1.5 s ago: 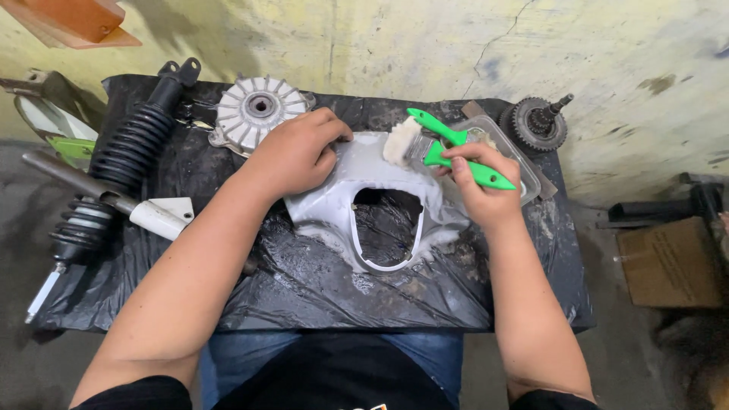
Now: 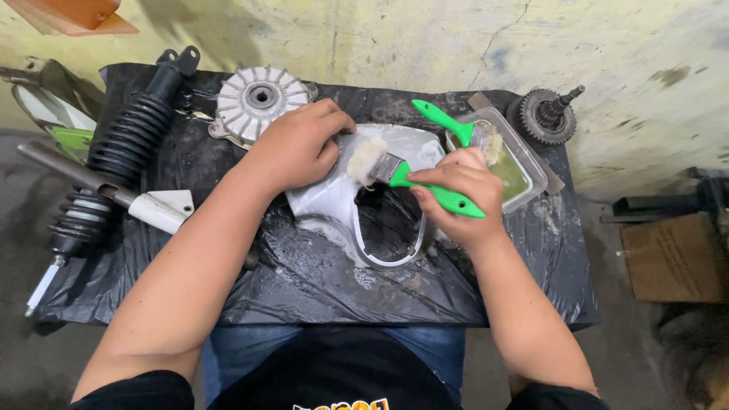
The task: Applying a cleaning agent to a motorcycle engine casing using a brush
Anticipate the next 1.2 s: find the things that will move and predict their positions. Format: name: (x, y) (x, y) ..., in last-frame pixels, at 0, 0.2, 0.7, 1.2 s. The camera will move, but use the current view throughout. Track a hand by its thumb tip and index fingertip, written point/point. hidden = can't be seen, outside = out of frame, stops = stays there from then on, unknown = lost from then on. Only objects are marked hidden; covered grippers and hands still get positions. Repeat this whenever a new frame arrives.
green-handled paintbrush: (408, 178) (397, 217) (431, 208) (421, 240)
right hand: (416, 188)/(412, 176) (402, 217)/(398, 215) (466, 185)/(438, 201) (442, 210)/(422, 229)

